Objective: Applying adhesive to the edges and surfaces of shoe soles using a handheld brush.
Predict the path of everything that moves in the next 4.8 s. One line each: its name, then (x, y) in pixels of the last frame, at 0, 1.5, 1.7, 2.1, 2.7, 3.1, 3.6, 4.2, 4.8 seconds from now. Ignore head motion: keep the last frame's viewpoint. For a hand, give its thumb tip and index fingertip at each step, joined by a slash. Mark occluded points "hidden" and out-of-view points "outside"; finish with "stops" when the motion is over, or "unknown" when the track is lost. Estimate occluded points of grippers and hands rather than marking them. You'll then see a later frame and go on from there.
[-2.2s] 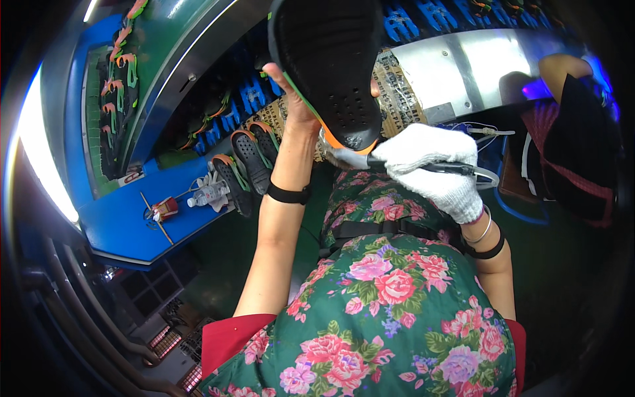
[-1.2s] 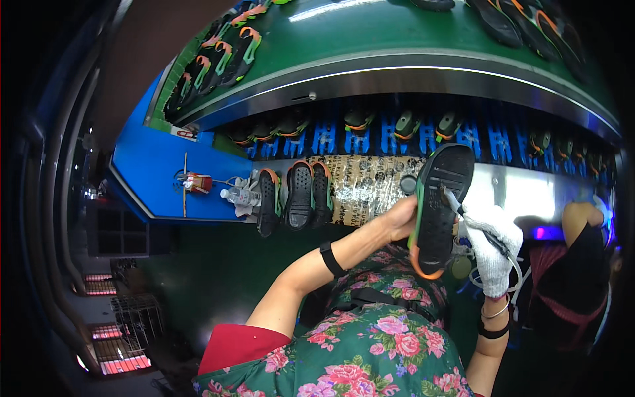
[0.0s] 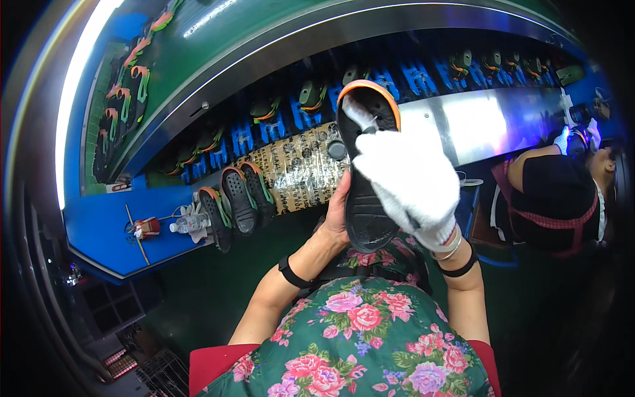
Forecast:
black shoe sole with orange and green trim: (367, 167) (332, 117) (331, 112) (345, 118) (382, 125) (367, 126) (332, 142) (164, 50) (164, 50)
handheld glue brush with feed tube: (387, 149) (380, 201) (377, 202) (385, 214) (387, 196) (386, 203) (383, 161) (384, 168) (394, 173)
left hand: (335, 170)/(379, 164) (300, 123)/(367, 105) (302, 121)/(367, 105) (303, 120)/(369, 105) (327, 119)/(374, 122) (328, 126)/(367, 129) (295, 146)/(345, 141) (157, 88)/(188, 63) outside
right hand: (380, 184)/(362, 162) (375, 203)/(371, 193) (373, 213)/(364, 206) (382, 225)/(377, 221) (380, 226)/(367, 216) (382, 203)/(379, 198) (387, 165)/(380, 157) (382, 173)/(380, 162) (388, 176)/(387, 166)

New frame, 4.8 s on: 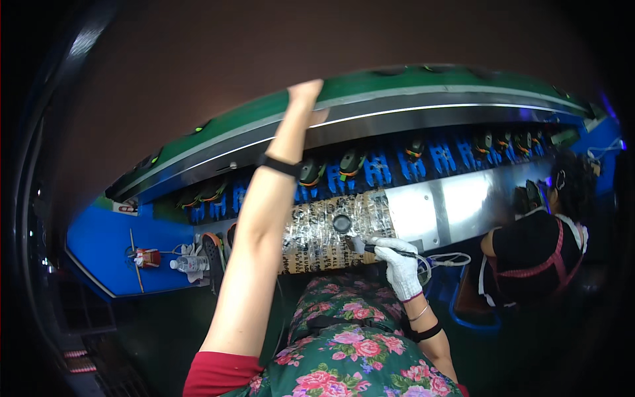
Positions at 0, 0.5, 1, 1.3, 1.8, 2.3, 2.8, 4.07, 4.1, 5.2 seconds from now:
black shoe sole with orange and green trim: hidden (242, 183) (344, 284) (364, 284) (375, 249) (372, 252) (358, 241) (352, 230) (351, 229) (374, 216)
handheld glue brush with feed tube: (385, 249) (432, 244) (389, 258) (399, 258) (414, 247) (398, 254) (386, 255) (382, 280) (379, 280) (398, 281)
left hand: (327, 62)/(307, 49) (182, 208)/(176, 190) (318, 227)/(339, 233) (319, 251)/(373, 267) (319, 226)/(373, 221) (321, 233)/(375, 226) (318, 231)/(349, 215) (301, 218)/(368, 229) (297, 217)/(367, 224) (326, 214)/(373, 217)
right hand: (380, 251)/(380, 242) (435, 248)/(439, 237) (379, 265)/(380, 252) (390, 263)/(389, 248) (403, 253)/(403, 242) (391, 265)/(387, 249) (378, 274)/(372, 262) (377, 292)/(371, 285) (375, 294)/(368, 289) (392, 289)/(388, 281)

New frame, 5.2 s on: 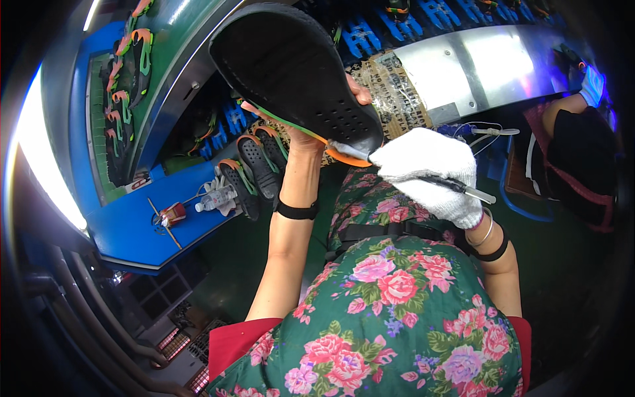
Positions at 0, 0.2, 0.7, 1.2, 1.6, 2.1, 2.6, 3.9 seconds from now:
black shoe sole with orange and green trim: (300, 81) (303, 79) (316, 77) (333, 72) (381, 80) (397, 107) (391, 108) (385, 100)
handheld glue brush with feed tube: (402, 170) (402, 175) (407, 172) (415, 161) (406, 174) (418, 179) (442, 127) (425, 101)
left hand: (264, 103)/(342, 85) (249, 104)/(345, 83) (247, 103)/(344, 70) (258, 86)/(356, 54) (300, 58)/(392, 60) (364, 63)/(406, 88) (388, 113)/(405, 108) (352, 107)/(404, 91)
right hand: (395, 182)/(385, 171) (396, 185)/(384, 173) (398, 182)/(395, 177) (404, 168)/(400, 163) (398, 192)/(385, 187) (416, 196)/(404, 187) (433, 133)/(424, 122) (421, 134)/(403, 106)

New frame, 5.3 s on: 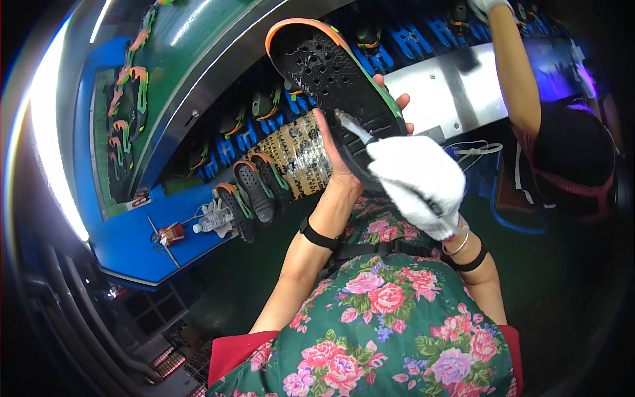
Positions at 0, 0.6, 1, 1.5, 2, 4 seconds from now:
black shoe sole with orange and green trim: (339, 97) (330, 98) (332, 98) (353, 102) (390, 111) (157, 65)
handheld glue brush with feed tube: (392, 164) (402, 180) (406, 183) (395, 210) (390, 215) (399, 141)
left hand: (303, 110)/(369, 75) (296, 110)/(365, 73) (292, 113)/(369, 77) (295, 107)/(378, 84) (334, 102)/(390, 103) (215, 33)/(200, 32)
right hand: (390, 176)/(381, 165) (391, 193)/(386, 186) (395, 196)/(389, 192) (388, 222)/(377, 212) (389, 227)/(374, 223) (393, 147)/(390, 134)

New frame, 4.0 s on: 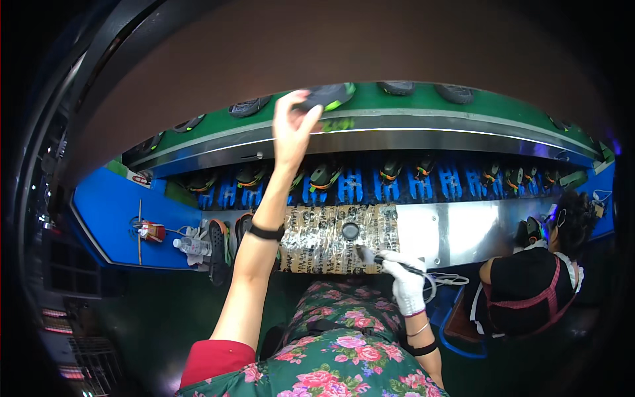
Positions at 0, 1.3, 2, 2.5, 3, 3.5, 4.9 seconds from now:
black shoe sole with orange and green trim: (323, 97) (366, 257) (375, 253) (362, 248) (363, 238) (359, 227) (358, 211)
handheld glue brush with feed tube: (393, 263) (397, 252) (383, 255) (397, 265) (385, 278) (391, 279) (399, 292)
left hand: (317, 110)/(306, 100) (323, 233)/(372, 237) (333, 229)/(384, 228) (328, 228)/(372, 222) (326, 214)/(383, 225) (317, 207)/(383, 222) (311, 213)/(380, 215)
right hand: (386, 266)/(388, 255) (389, 264)/(389, 250) (382, 267)/(380, 254) (384, 284)/(381, 267) (378, 286)/(374, 271) (381, 291)/(379, 282) (390, 296)/(391, 288)

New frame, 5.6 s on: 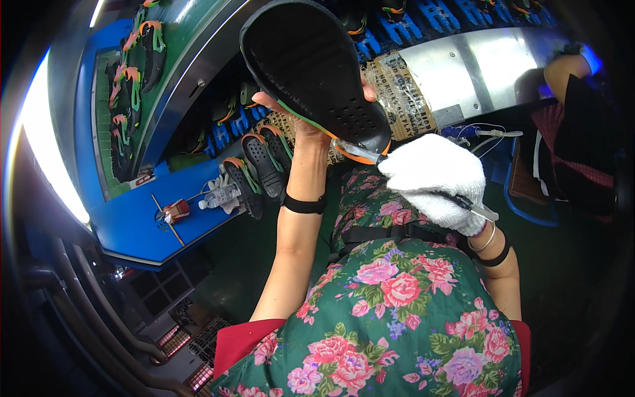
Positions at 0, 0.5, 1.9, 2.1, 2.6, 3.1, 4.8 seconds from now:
black shoe sole with orange and green trim: (315, 79) (320, 80) (332, 90) (348, 89) (389, 104) (387, 114) (380, 108)
handheld glue brush with feed tube: (407, 179) (419, 173) (417, 182) (416, 181) (407, 197) (422, 170) (413, 117)
left hand: (240, 113)/(339, 56) (243, 106)/(344, 43) (254, 96)/(353, 58) (259, 86)/(362, 47) (330, 69)/(401, 79) (346, 68)/(406, 91) (339, 122)/(399, 108)
right hand: (398, 190)/(396, 184) (407, 181)/(407, 176) (407, 188)/(404, 182) (405, 185)/(398, 177) (400, 208)/(388, 207) (415, 176)/(409, 170) (400, 145)/(381, 132)

